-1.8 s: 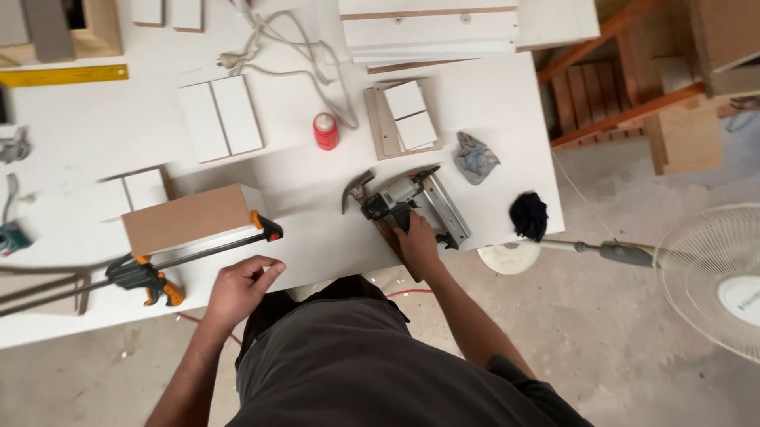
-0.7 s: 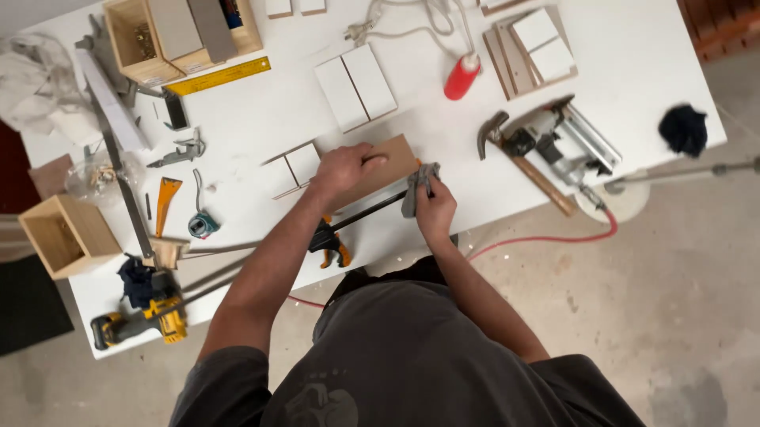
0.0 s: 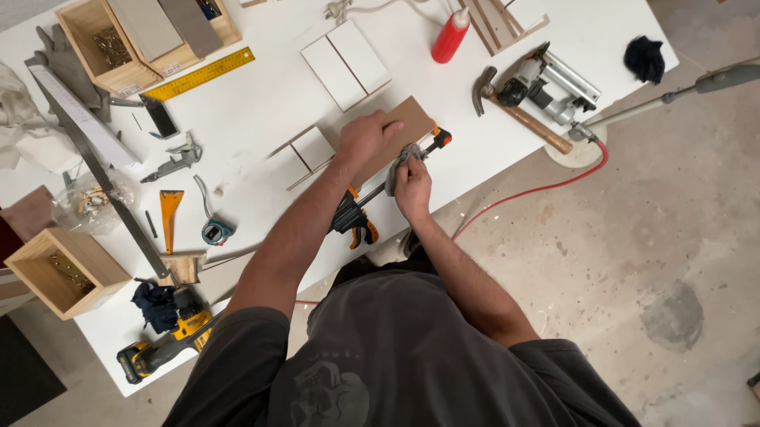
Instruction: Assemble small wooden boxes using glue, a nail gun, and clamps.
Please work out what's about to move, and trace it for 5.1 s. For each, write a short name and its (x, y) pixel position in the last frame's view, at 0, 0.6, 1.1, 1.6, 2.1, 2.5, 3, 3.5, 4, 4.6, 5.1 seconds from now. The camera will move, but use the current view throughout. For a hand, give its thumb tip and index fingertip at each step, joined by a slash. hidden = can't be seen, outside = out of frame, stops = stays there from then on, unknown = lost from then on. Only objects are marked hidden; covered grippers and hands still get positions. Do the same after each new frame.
crumpled grey rag: (403, 166) (358, 208) (419, 200) (437, 138) (449, 126) (459, 116) (585, 6) (585, 19) stops
left hand: (400, 126)/(381, 130) (402, 126)/(383, 131) (407, 188)/(408, 180) (390, 136)/(378, 126) (389, 138)/(381, 127) (376, 138)/(365, 116) (326, 215)/(340, 232) (362, 195)/(335, 166) (366, 189)/(337, 145) (348, 215)/(323, 192) (340, 214)/(327, 223)
right hand: (405, 167)/(400, 171) (363, 207)/(356, 207) (423, 209)/(416, 188) (443, 138)/(441, 140) (367, 184)/(370, 187) (469, 126)/(470, 125) (581, 12)/(589, 4) (451, 150)/(439, 103) (401, 173)/(377, 127) (400, 185)/(402, 187) (339, 237)/(341, 208)

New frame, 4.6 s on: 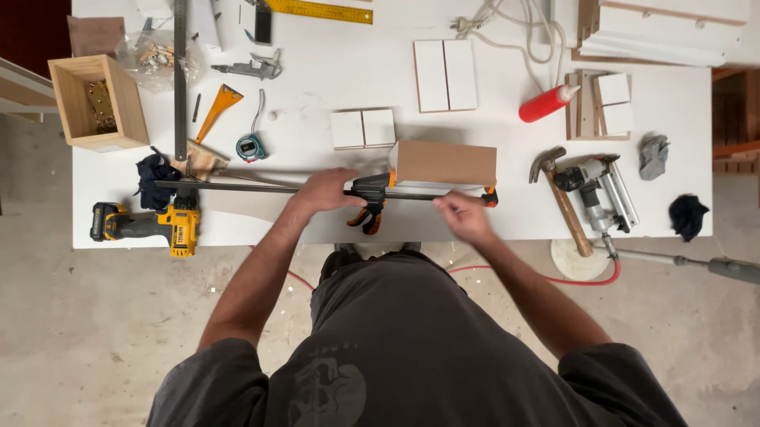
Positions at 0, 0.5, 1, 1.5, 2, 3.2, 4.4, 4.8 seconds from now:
small brown and white wooden box: (444, 165) (444, 165) (450, 163) (455, 156) (456, 154) (449, 150) (448, 141) (447, 143)
black and orange bar clamp: (369, 190) (365, 198) (377, 205) (385, 210) (387, 212) (396, 213) stops
left hand: (372, 203)/(360, 172) (364, 199)/(345, 200) (374, 210)/(356, 213) (382, 210)/(360, 226) (381, 209)/(368, 232) (401, 164)/(404, 149) (395, 163)/(401, 150) (394, 163)/(400, 150)
right hand: (430, 204)/(430, 206) (351, 219)/(364, 195) (361, 219)/(386, 215) (370, 223)/(396, 220) (370, 230)/(401, 224) (394, 224)/(410, 219) (407, 150)/(408, 145) (407, 151)/(408, 145)

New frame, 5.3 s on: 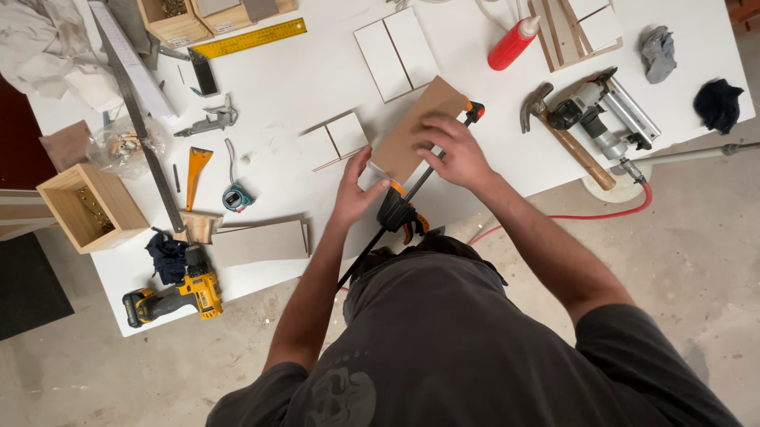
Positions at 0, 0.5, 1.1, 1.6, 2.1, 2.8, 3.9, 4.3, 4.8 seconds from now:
small brown and white wooden box: (417, 132) (421, 131) (436, 140) (437, 140) (435, 141) (435, 141) (433, 141) (434, 139) (439, 138)
left hand: (391, 184)/(369, 147) (403, 186)/(371, 146) (402, 186)/(379, 139) (406, 187)/(378, 144) (403, 186)/(376, 141) (399, 187)/(378, 144) (403, 187)/(379, 143) (401, 186)/(383, 138) (406, 188)/(397, 130)
right hand: (412, 148)/(412, 131) (448, 123)/(462, 86) (412, 180)/(387, 139) (411, 183)/(383, 143) (411, 183)/(383, 144) (408, 182)/(380, 142) (467, 134)/(467, 94) (558, 148)/(580, 122) (521, 144)/(524, 128)

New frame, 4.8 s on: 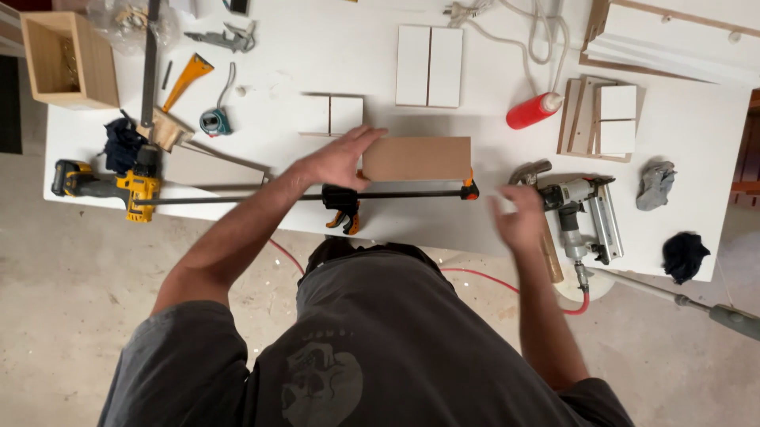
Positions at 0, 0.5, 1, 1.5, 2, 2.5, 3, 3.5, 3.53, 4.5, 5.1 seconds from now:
grey pneumatic nail gun: (579, 212) (579, 212) (579, 212) (579, 212) (579, 212) (580, 209) (586, 203) (519, 193) (499, 191) (384, 169) (374, 171)
small brown and white wooden box: (417, 159) (417, 157) (416, 159) (417, 158) (417, 156) (418, 158) (423, 157) (427, 159) (427, 159) (428, 149) (428, 148)
right hand: (492, 201)/(501, 189) (377, 186)/(374, 137) (380, 187)/(373, 140) (380, 187)/(372, 138) (383, 188)/(386, 128) (530, 228)/(553, 223) (564, 219)/(583, 217) (504, 221)/(517, 198) (486, 217)/(498, 189) (399, 189)/(431, 189) (397, 188)/(426, 188)

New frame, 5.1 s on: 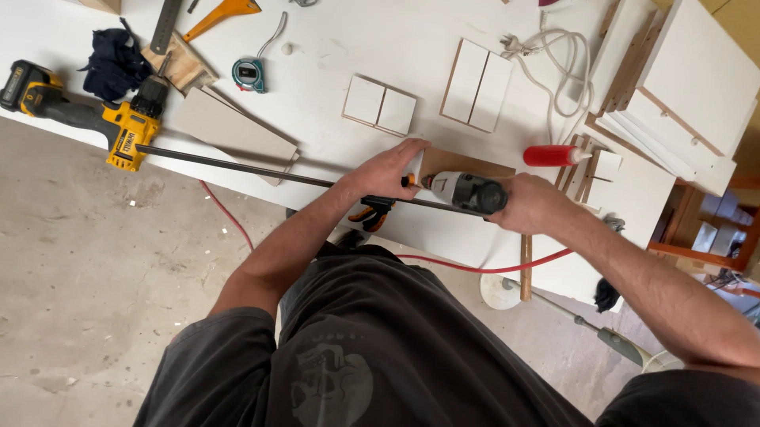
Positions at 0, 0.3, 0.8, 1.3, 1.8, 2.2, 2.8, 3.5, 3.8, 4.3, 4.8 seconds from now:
grey pneumatic nail gun: (469, 192) (486, 197) (574, 257) (563, 247) (548, 237) stops
small brown and white wooden box: (463, 166) (464, 166) (458, 177) (454, 174) (454, 174) (454, 174) (454, 174) (454, 174) (454, 174) (456, 180) (460, 177)
left hand: (416, 191)/(430, 144) (415, 191)/(430, 142) (416, 192)/(423, 141) (365, 169)/(359, 168) (373, 185)/(350, 190) (373, 187)/(345, 196) (368, 188)/(340, 194) (359, 181)/(349, 169) (380, 161)/(382, 150) (412, 158)/(422, 147) (429, 143)/(439, 140)
right hand: (475, 211)/(502, 217) (480, 220)/(506, 220) (549, 273)/(560, 286) (547, 255)/(559, 261) (527, 237)/(543, 245) (422, 238)/(432, 224) (352, 202)/(376, 207) (352, 204)/(372, 212) (449, 235)/(447, 237) (493, 215)/(505, 167) (483, 217)/(506, 179)

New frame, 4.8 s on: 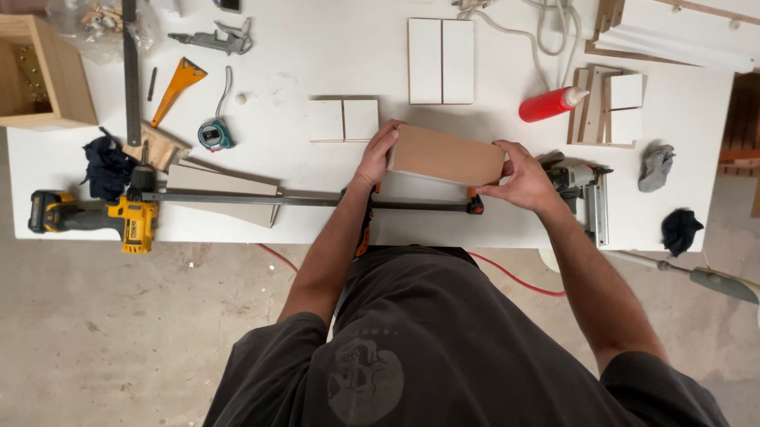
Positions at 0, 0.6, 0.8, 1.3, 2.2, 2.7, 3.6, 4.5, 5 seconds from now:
small brown and white wooden box: (446, 158) (447, 157) (447, 158) (449, 158) (468, 163) (484, 145) (492, 153) (489, 161) (494, 153)
left hand: (399, 135)/(412, 128) (401, 133)/(415, 128) (404, 138)/(414, 127) (405, 139)/(415, 126) (447, 151)/(450, 134) (457, 114)/(462, 97) (472, 179)/(468, 150) (474, 154)/(465, 148) (491, 193)/(480, 170)
right hand: (478, 194)/(495, 145) (476, 197)/(496, 148) (474, 196)/(495, 146) (479, 194)/(497, 144) (518, 202)/(529, 132) (537, 189)/(559, 119) (529, 192)/(566, 119) (529, 197)/(564, 125) (526, 187)/(570, 123)

